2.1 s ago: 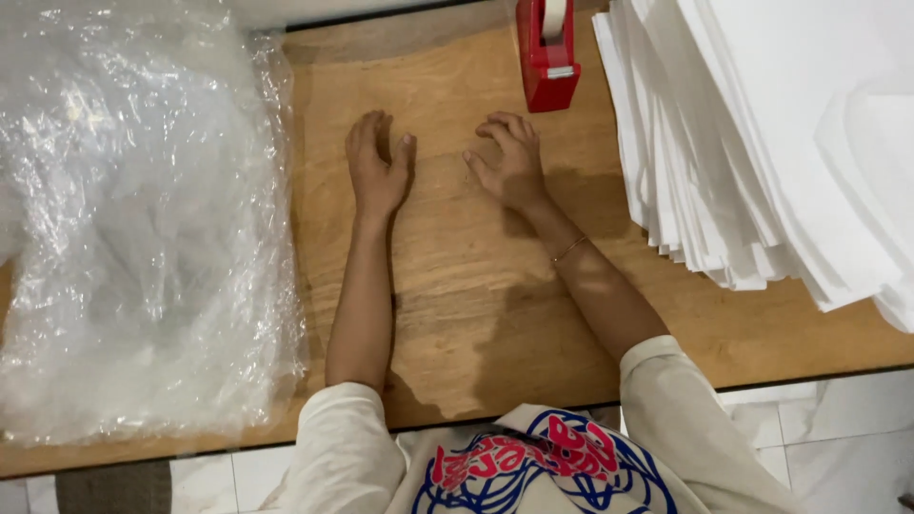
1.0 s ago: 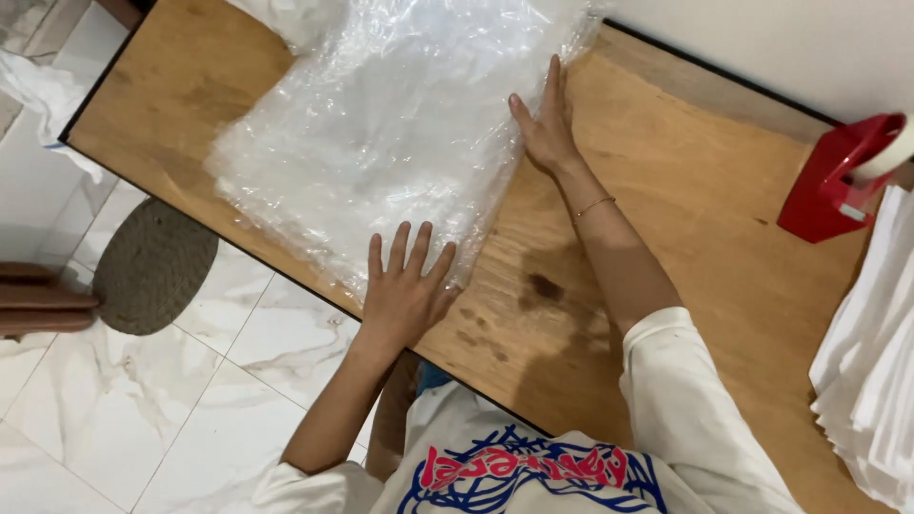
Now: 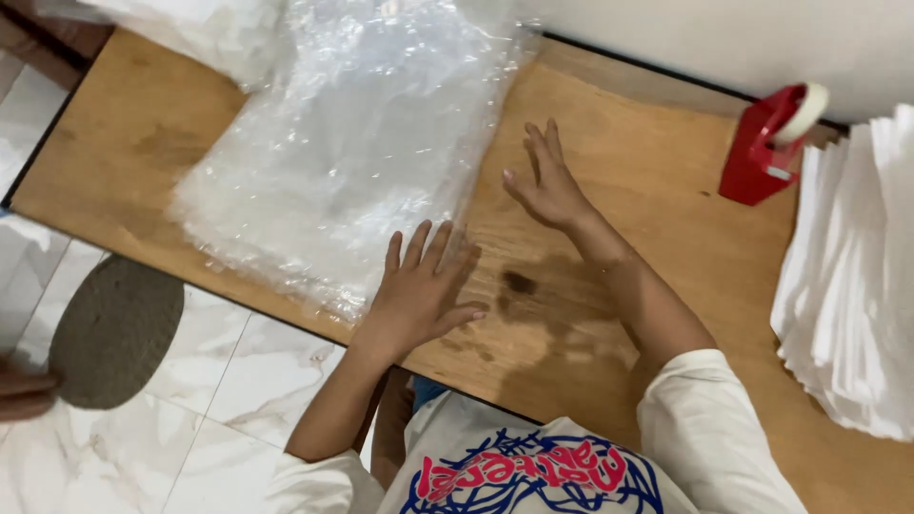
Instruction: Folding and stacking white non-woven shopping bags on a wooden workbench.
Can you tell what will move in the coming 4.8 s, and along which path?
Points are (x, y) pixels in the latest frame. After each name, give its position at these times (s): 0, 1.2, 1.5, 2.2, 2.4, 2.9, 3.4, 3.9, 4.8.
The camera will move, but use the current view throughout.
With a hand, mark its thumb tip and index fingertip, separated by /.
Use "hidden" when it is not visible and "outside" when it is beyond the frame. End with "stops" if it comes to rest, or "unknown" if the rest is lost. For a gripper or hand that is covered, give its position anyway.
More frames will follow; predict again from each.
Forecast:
white non-woven shopping bag: (799, 108) (799, 108) (799, 108) (785, 112) (799, 95) (772, 81) (741, 110) (474, 139) (442, 205)
left hand: (485, 315)/(472, 247) (647, 128)/(659, 145) (649, 139)/(660, 145) (656, 146)/(681, 134) (664, 137)/(700, 103) (671, 81)/(682, 79) (569, 78)/(512, 32) (395, 126)/(374, 106) (416, 216)/(389, 197)
right hand: (500, 182)/(524, 128) (708, 212)/(756, 165) (708, 207)/(750, 163) (724, 187)/(731, 199) (793, 161)/(790, 187) (769, 201)/(743, 195) (829, 168)/(831, 171) (531, 258)/(591, 168) (513, 265)/(514, 239)

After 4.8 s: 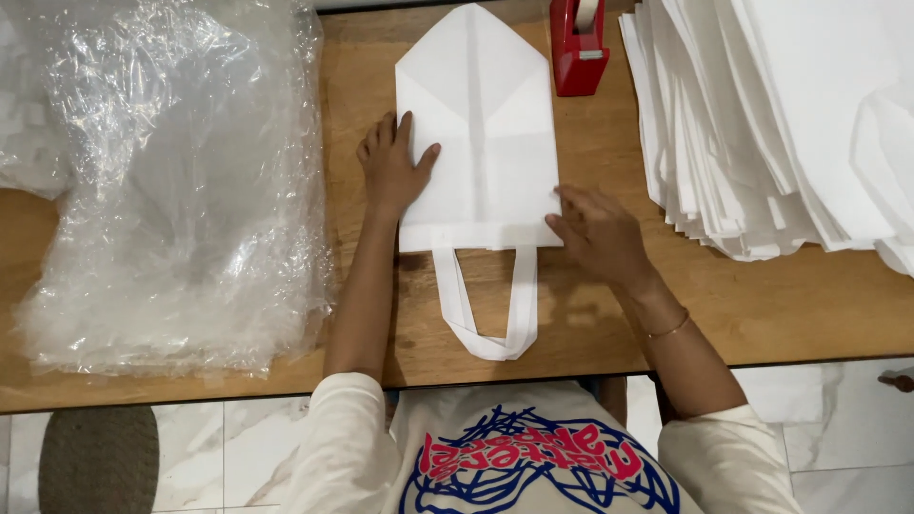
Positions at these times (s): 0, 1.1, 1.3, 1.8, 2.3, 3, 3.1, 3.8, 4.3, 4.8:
white non-woven shopping bag: (850, 86) (850, 86) (850, 86) (850, 86) (872, 97) outside outside (466, 75) (474, 137) (474, 137)
left hand: (439, 144)/(408, 116) (474, 164)/(434, 114) (624, 158)/(629, 84) (742, 87)/(810, 84) (714, 61)/(794, 42) (725, 99)/outside (738, 80)/outside (393, 52)/(349, 4) (422, 134)/(392, 109) (424, 138)/(391, 120)
right hand: (549, 220)/(555, 189) (548, 208)/(553, 162) (677, 203)/(736, 141) (834, 194)/(839, 204) (856, 192)/(862, 208) outside outside (544, 206)/(549, 174) (533, 264)/(534, 241) (536, 259)/(531, 245)

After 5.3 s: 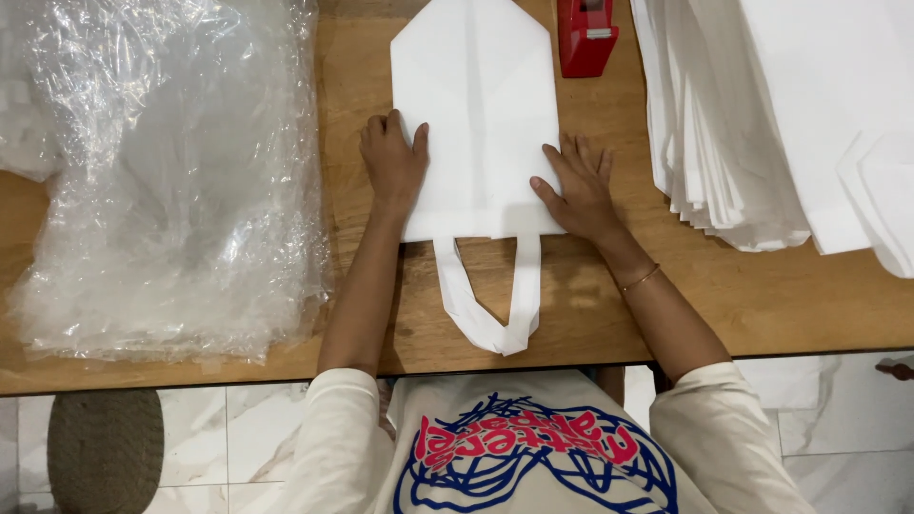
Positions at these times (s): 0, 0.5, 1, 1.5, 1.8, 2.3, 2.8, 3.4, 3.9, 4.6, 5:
white non-woven shopping bag: (854, 86) (854, 86) (854, 86) outside (857, 46) (508, 45) (476, 68) (476, 119) (477, 120) (481, 118) (486, 119)
left hand: (421, 128)/(396, 115) (432, 124)/(390, 92) (780, 104)/(744, 78) outside/(909, 22) outside (415, 13)/outside (404, 70)/(392, 48) (405, 114)/(393, 90) (408, 119)/(389, 104) (427, 137)/(406, 125) (430, 136)/(409, 124)
right hand: (534, 176)/(544, 147) (546, 184)/(556, 149) (778, 195)/(855, 158) outside outside (650, 124)/(587, 85) (546, 232)/(612, 157) (532, 279)/(527, 258) (558, 222)/(564, 212) (541, 173)/(552, 148) (542, 177)/(555, 149)

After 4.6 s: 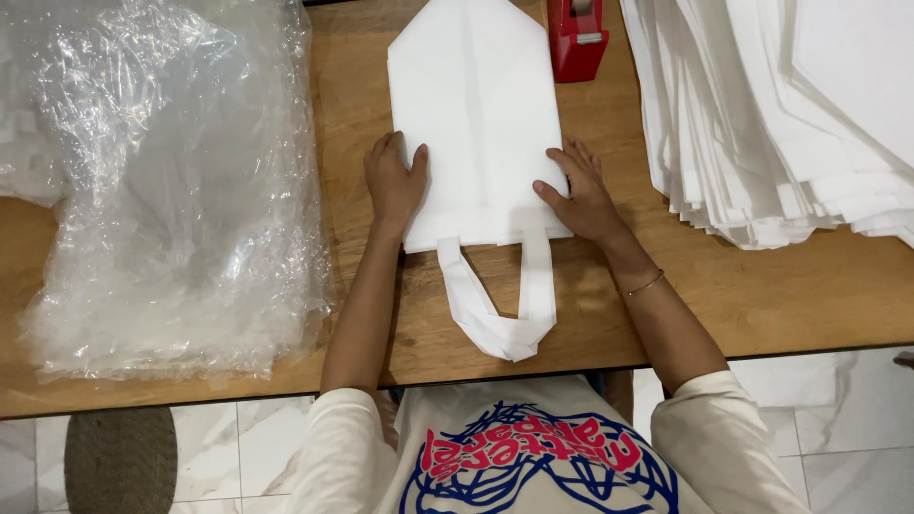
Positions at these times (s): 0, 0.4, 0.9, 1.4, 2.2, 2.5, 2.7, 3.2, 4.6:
white non-woven shopping bag: (864, 57) (864, 57) (864, 57) (864, 57) (864, 57) (864, 57) (864, 57) (864, 57) (483, 62)
left hand: (422, 147)/(401, 136) (424, 146)/(404, 135) (425, 148)/(405, 137) (424, 149)/(403, 136) (421, 145)/(404, 133) (417, 141)/(405, 131) (415, 140)/(408, 127) (814, 152)/(853, 96) outside
right hand: (536, 178)/(546, 152) (537, 182)/(550, 154) (534, 186)/(548, 153) (535, 186)/(548, 154) (540, 180)/(552, 148) (590, 192)/(605, 156) (694, 211)/(745, 165) (893, 163)/outside (657, 181)/(562, 197)

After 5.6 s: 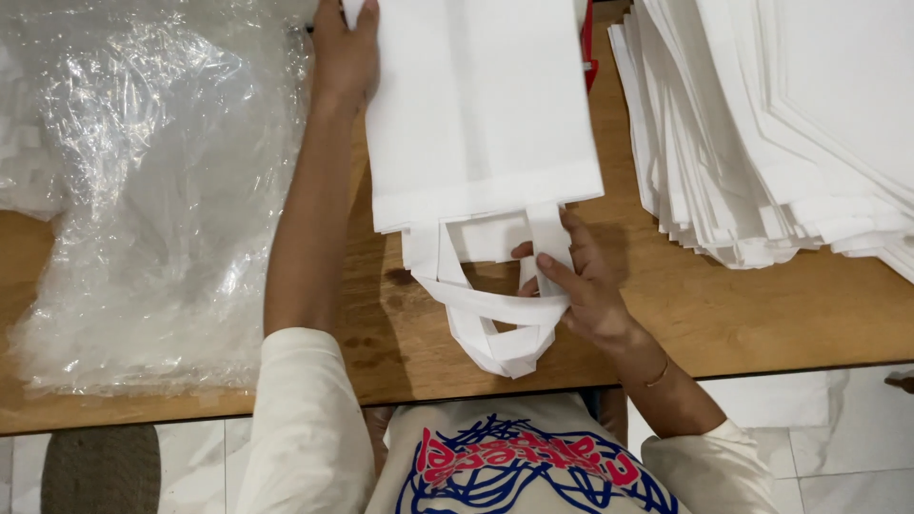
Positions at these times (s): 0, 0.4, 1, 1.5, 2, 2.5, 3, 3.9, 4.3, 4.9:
white non-woven shopping bag: (476, 93) (477, 139) stops
left hand: (368, 2)/outside (402, 96)/(389, 79) (403, 98)/(393, 85) (402, 119)/(393, 108) (404, 120)/(392, 108) (408, 120)/(389, 102) (422, 159)/(391, 133) (423, 262)/(419, 223) (426, 266)/(418, 220) (419, 261)/(417, 221)
right hand: (540, 257)/(546, 213) (541, 279)/(536, 267) (555, 207)/(561, 183) (538, 182)/(548, 156) (537, 181)/(548, 156) (537, 175)/(549, 145) (544, 199)/(553, 164) (549, 257)/(543, 200) stops

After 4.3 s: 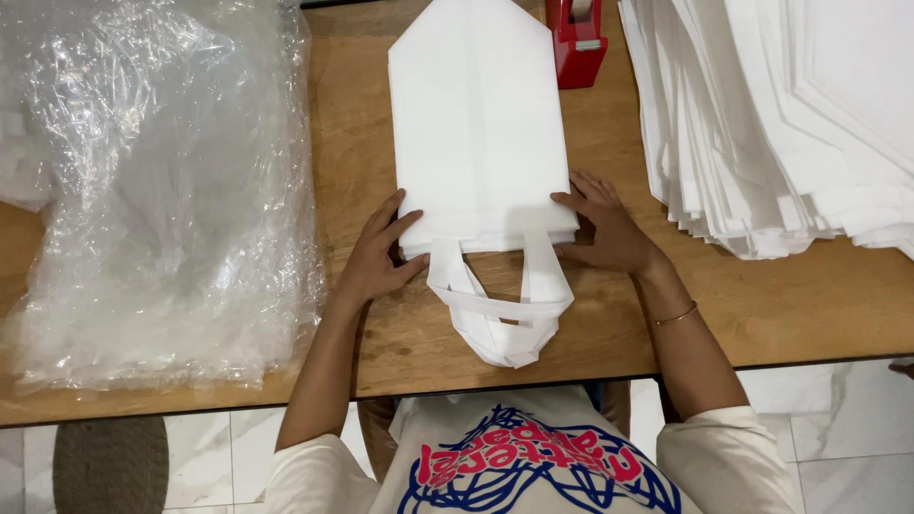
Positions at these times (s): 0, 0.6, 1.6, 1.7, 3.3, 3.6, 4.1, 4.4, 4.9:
white non-woven shopping bag: (868, 60) (868, 60) (868, 60) (868, 60) (459, 42) (473, 98) (478, 112) (478, 126) (477, 125)
left hand: (429, 259)/(421, 212) (422, 254)/(420, 213) (827, 167)/(908, 103) (832, 169)/(892, 105) outside (393, 66)/(396, 64) (411, 91)/(394, 103) (413, 97)/(389, 91) (406, 115)/(401, 113)
right hand: (553, 253)/(552, 198) (553, 254)/(551, 197) (886, 202)/outside (872, 211)/outside (544, 218)/(539, 192) (539, 274)/(541, 237) (552, 300)/(535, 278) (573, 241)/(561, 235) (551, 153)/(552, 115)

